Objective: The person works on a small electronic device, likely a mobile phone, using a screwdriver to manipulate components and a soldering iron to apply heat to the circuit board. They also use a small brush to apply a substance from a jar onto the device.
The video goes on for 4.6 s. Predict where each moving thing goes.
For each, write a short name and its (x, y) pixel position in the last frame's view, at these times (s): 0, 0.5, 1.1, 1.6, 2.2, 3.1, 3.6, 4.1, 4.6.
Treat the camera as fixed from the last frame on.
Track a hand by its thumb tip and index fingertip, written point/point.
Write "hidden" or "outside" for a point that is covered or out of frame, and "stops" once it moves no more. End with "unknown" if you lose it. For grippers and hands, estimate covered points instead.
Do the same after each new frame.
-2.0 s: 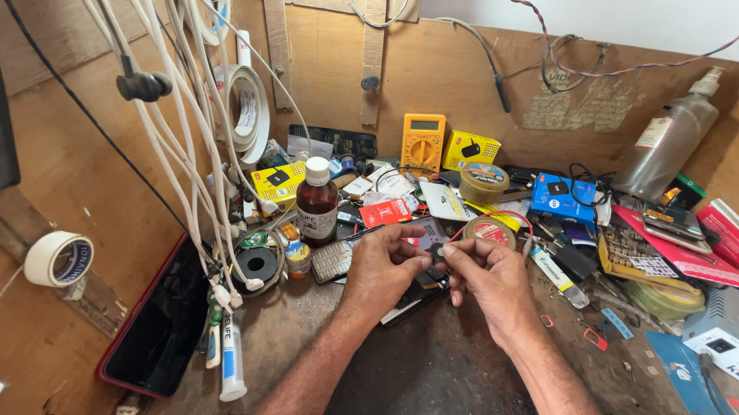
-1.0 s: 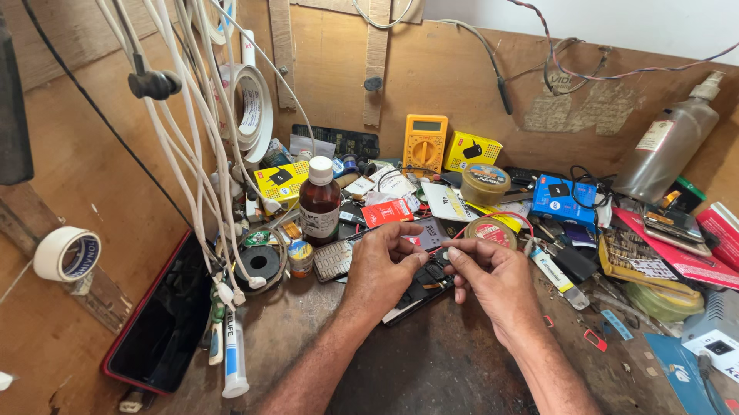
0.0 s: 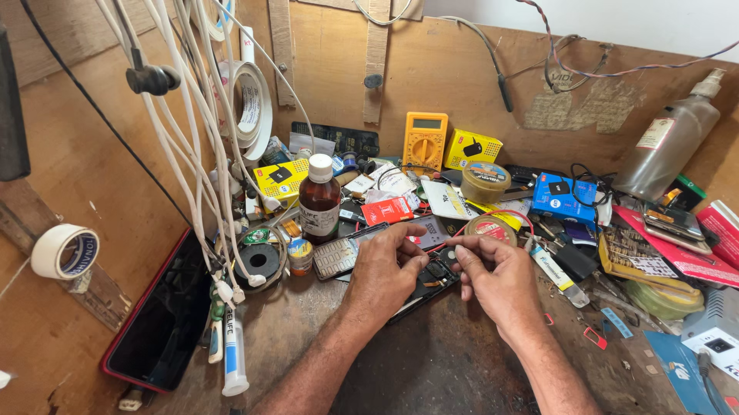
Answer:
opened black phone body: (423, 288) (423, 288) (423, 278) (414, 273) (416, 268) (426, 265) (428, 265) (430, 265) (424, 273)
small round black speaker: (450, 256) (457, 256) (460, 267) (459, 280) (458, 276) (453, 268) (456, 285) (453, 293) (449, 296)
left hand: (423, 258)/(423, 233) (412, 254)/(411, 234) (417, 306)/(408, 241) (410, 297)/(401, 235) (426, 284)/(416, 246) (431, 280)/(427, 273) (434, 288)/(428, 277) (432, 289)/(429, 280) (406, 251)/(415, 232)
right hand: (457, 252)/(447, 245) (465, 251)/(459, 248) (468, 261)/(462, 259) (467, 274)/(462, 274) (466, 273)/(460, 269) (460, 263)/(454, 262) (466, 280)/(464, 284) (460, 291)/(462, 296) (446, 307)/(461, 298)

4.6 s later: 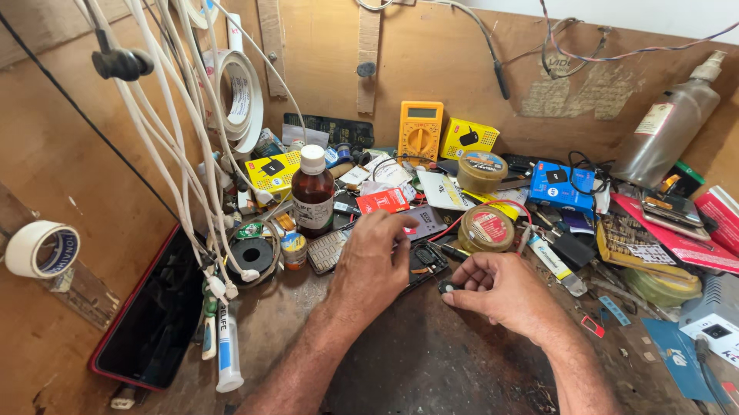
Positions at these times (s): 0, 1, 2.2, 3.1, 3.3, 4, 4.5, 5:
small round black speaker: (447, 287) (448, 263) (447, 259) stops
left hand: (403, 243)/(411, 224) (417, 289)/(407, 229) (412, 239)/(417, 224) (403, 297)/(395, 245) (404, 299)/(394, 241) (427, 262)/(414, 237) (430, 263)/(426, 256) (432, 262)/(424, 257)
right hand: (444, 298)/(459, 289) (457, 259)/(454, 252) (457, 254)/(450, 250) (458, 255)/(451, 250) (458, 254)/(452, 249) (457, 250)/(449, 244) stops

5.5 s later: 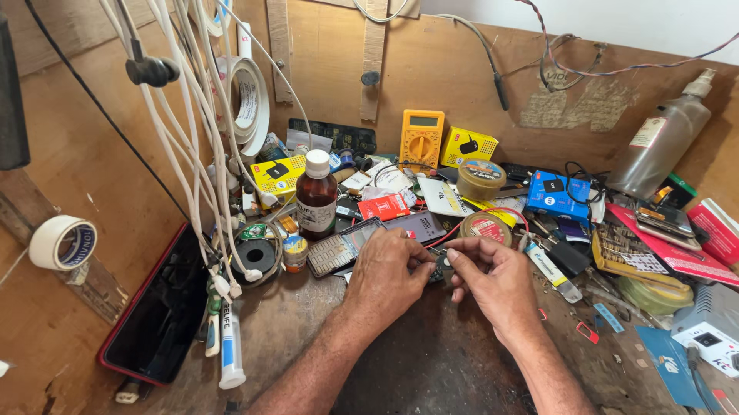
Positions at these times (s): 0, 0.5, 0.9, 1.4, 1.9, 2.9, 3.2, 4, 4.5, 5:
small round black speaker: (446, 262) (445, 262) (444, 263) (444, 262) (442, 265) (445, 265) (445, 266) (445, 268) (445, 272) (445, 280)
thin metal tool: hidden hidden hidden hidden hidden hidden hidden hidden (440, 251) (473, 244)
left hand: (431, 267)/(424, 263) (431, 262)/(424, 259) (431, 263)/(422, 262) (430, 260)/(422, 258) (429, 262)/(420, 260) (429, 271)/(421, 268) (428, 270)/(420, 267) (426, 273)/(420, 269) (425, 276)/(418, 271) (429, 282)/(422, 277)
right hand: (451, 254)/(447, 249) (450, 254)/(446, 249) (448, 255)/(445, 250) (452, 255)/(445, 250) (448, 258)/(442, 254) (451, 256)/(445, 251) (451, 256)/(446, 253) (452, 258)/(446, 255) (449, 262)/(447, 261) (451, 271)/(452, 271)

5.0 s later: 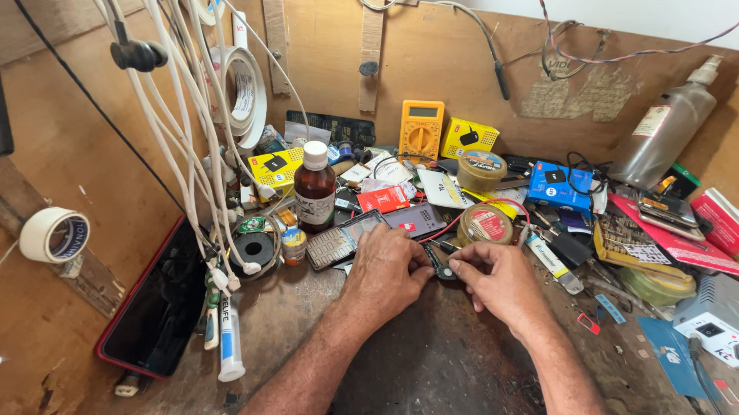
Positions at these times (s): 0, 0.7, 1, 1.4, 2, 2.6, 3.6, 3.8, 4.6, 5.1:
opened black phone body: (430, 257) (430, 257) (428, 259) (425, 260) (386, 277) stops
thin metal tool: (473, 236) (522, 226) (544, 221) hidden hidden hidden hidden hidden hidden hidden
small yellow and black brush tool: hidden hidden hidden hidden hidden hidden hidden hidden (416, 234) (411, 219)
left hand: (429, 274)/(422, 269) (429, 277)/(426, 272) (433, 269)/(429, 265) (431, 262)/(429, 258) (418, 237)/(417, 214) (228, 323)/(230, 287) (219, 315)/(198, 304) (201, 303)/(184, 273) (359, 302)/(365, 256) (297, 266)/(296, 230)
right hand: (451, 264)/(453, 264) (512, 226)/(512, 224) (561, 218)/(558, 216) (493, 271)/(506, 262) (434, 241)/(443, 224) (289, 298)/(283, 283) (244, 367)/(238, 320) (231, 368)/(227, 315) (413, 231)/(397, 244) (407, 235)/(398, 233)

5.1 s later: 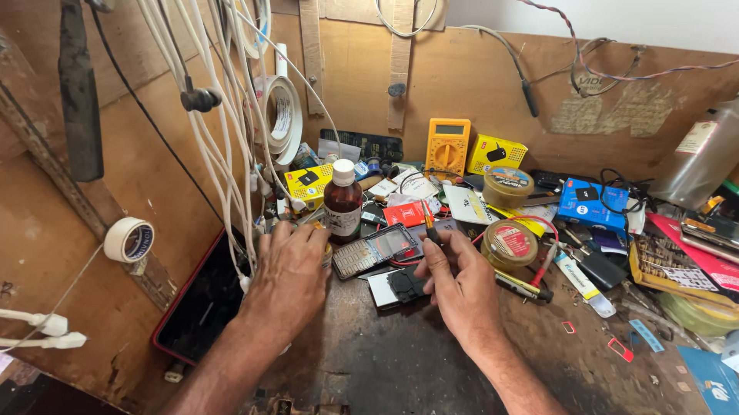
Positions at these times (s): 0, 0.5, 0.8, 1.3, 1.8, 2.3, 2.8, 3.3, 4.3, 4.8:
small yellow and black brush tool: (432, 231) (426, 237) (427, 242) (455, 230) (567, 217) (579, 220) (580, 215) (534, 218) (549, 197) (517, 223)
amber paste jar: (507, 189) (507, 189) (507, 189) (507, 189) (507, 189) (518, 187) (499, 181) (507, 238) (474, 220) (471, 218)
jar lid with blue and orange label: (509, 178) (509, 178) (509, 178) (509, 178) (509, 178) (521, 175) (502, 173) (512, 232) (506, 220) hidden
left hand: (323, 271)/(323, 238) (338, 267)/(335, 235) (330, 273)/(329, 245) (331, 275)/(331, 244) (385, 272)/(369, 220) (525, 209)/(504, 160) (522, 201)/(482, 155) (510, 260)/(474, 175) (502, 249)/(467, 191) (501, 245)/(467, 187)
right hand: (426, 245)/(419, 243) (419, 251)/(418, 247) (419, 252)/(417, 249) (444, 238)/(441, 236) (555, 211)/(554, 215) (571, 218)/(568, 222) (565, 208)/(578, 205) (493, 255)/(525, 212) (525, 198)/(551, 193) (501, 221)/(506, 206)

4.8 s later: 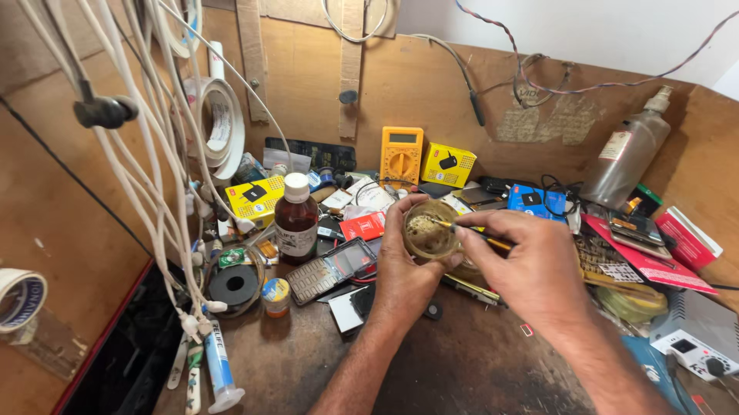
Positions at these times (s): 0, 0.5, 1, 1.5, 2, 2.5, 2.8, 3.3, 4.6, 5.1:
small yellow and black brush tool: (479, 236) (459, 236) (463, 238) (462, 240) (464, 241) (468, 240) (468, 240) (467, 237) stops
left hand: (464, 258)/(426, 200) (452, 248)/(423, 197) (456, 258)/(428, 204) (452, 258)/(427, 205) (452, 259)/(429, 208) (457, 258)/(432, 205) (454, 258)/(430, 204) (458, 262)/(430, 208) stops
right hand: (464, 235)/(467, 219) (443, 232)/(445, 219) (446, 232)/(446, 223) (443, 234)/(441, 225) (443, 237)/(440, 230) (452, 233)/(448, 226) stops

